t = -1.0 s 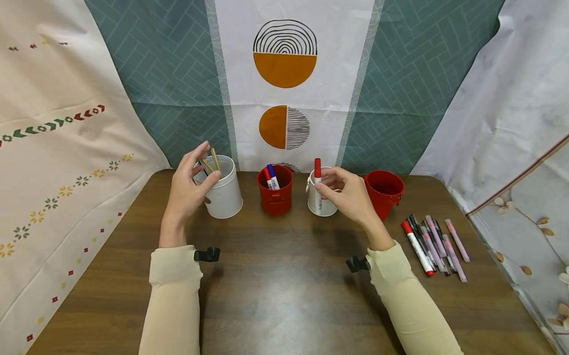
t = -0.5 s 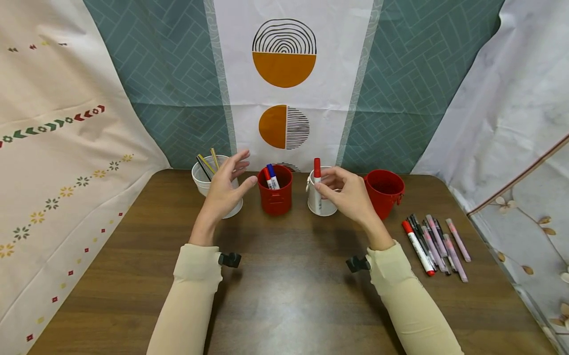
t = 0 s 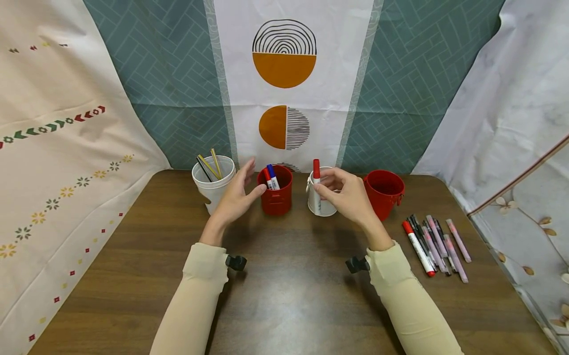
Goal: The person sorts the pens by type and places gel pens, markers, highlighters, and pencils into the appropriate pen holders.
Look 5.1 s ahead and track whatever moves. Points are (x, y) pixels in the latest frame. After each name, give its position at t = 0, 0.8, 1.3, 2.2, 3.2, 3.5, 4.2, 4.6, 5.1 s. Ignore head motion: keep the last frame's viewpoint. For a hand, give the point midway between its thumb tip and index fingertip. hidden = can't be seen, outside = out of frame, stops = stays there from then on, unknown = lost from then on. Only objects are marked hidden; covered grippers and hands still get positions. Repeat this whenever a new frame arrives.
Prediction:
white marker with dark red cap: (317, 184) (318, 185) (317, 185) (289, 155) (277, 177) stops
left hand: (258, 173) (262, 184) stops
right hand: (314, 182) (314, 182) (313, 182) (287, 151) (280, 163) (301, 162) (386, 198) (407, 229) (410, 240)

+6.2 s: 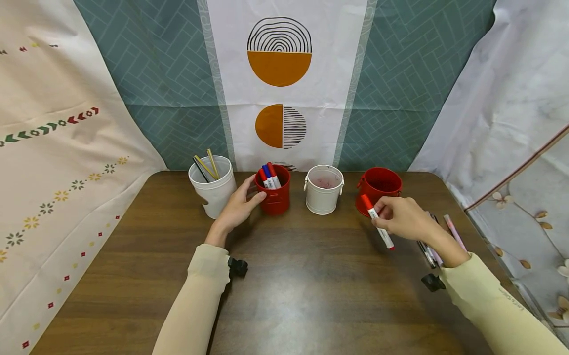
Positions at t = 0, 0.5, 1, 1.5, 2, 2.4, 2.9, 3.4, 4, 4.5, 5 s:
white marker with bright red cap: (378, 223) (342, 195) (308, 171) (285, 156) (277, 163) (278, 170) (268, 179) stops
right hand: (373, 220) (338, 195) (305, 168) (282, 154) (274, 161) (275, 164) (299, 167) (356, 172) (406, 210) (417, 234) (416, 237)

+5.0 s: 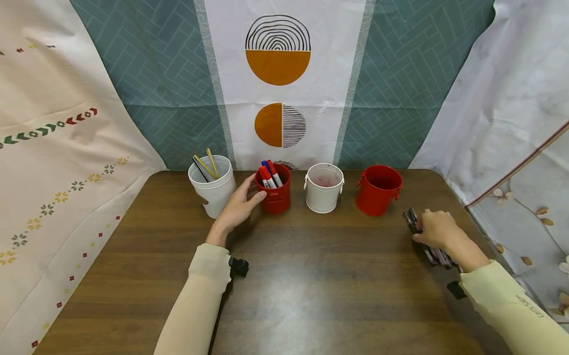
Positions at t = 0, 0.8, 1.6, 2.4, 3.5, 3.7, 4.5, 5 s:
black gel pen: (420, 234) (395, 222) (359, 185) (359, 183) (364, 181) (365, 181) (361, 182) (360, 181)
left hand: (259, 183) (260, 183) (260, 183) (257, 177) (306, 170) (313, 174) (311, 177) (310, 179)
right hand: (416, 235) (391, 221) (356, 186) stops

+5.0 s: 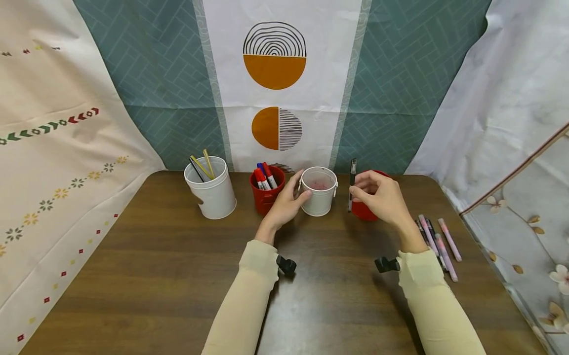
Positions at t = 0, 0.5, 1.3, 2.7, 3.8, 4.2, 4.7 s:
black gel pen: (351, 184) (353, 178) (327, 163) (318, 176) stops
black gel pen: hidden hidden hidden (415, 240) (407, 239) (389, 210) (359, 180)
right hand: (350, 186) (351, 180) (326, 164) (410, 219) (405, 238) (386, 211) (359, 182)

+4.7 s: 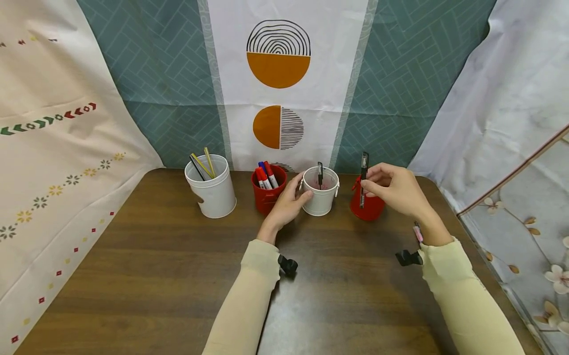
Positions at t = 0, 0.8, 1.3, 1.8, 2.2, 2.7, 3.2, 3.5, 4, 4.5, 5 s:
black gel pen: (363, 180) (341, 160) (331, 162) (328, 165) (314, 176) stops
pink highlighter: (424, 248) (424, 248) (424, 248) (424, 248) (424, 248) (424, 248) (424, 248) (424, 248) (424, 248) (417, 247) (410, 219)
right hand: (362, 182) (338, 163) (331, 164) (325, 168) (326, 168) (364, 173) (404, 213) (416, 232) (422, 243) (414, 246) (408, 218)

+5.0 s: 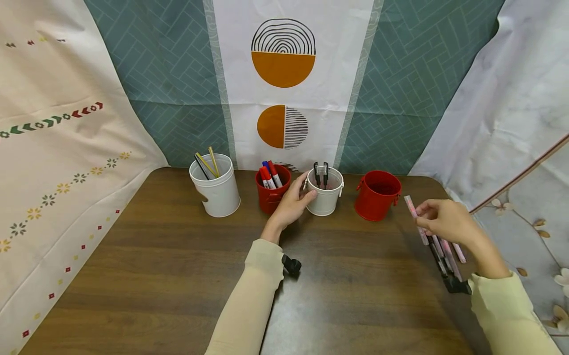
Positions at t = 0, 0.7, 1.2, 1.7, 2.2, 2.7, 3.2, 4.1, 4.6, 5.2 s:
pink highlighter: (416, 220) (399, 187) (400, 185) (401, 185) (404, 185) (412, 185) (413, 185) (416, 184) (414, 185) (409, 181)
left hand: (312, 181) (312, 182) (311, 181) (313, 179) (320, 174) (342, 172) (371, 179) (368, 185) stops
right hand: (413, 219) (398, 188) (398, 186) (398, 186) (401, 186) (407, 185) (409, 184) (410, 183) (408, 184) (405, 181)

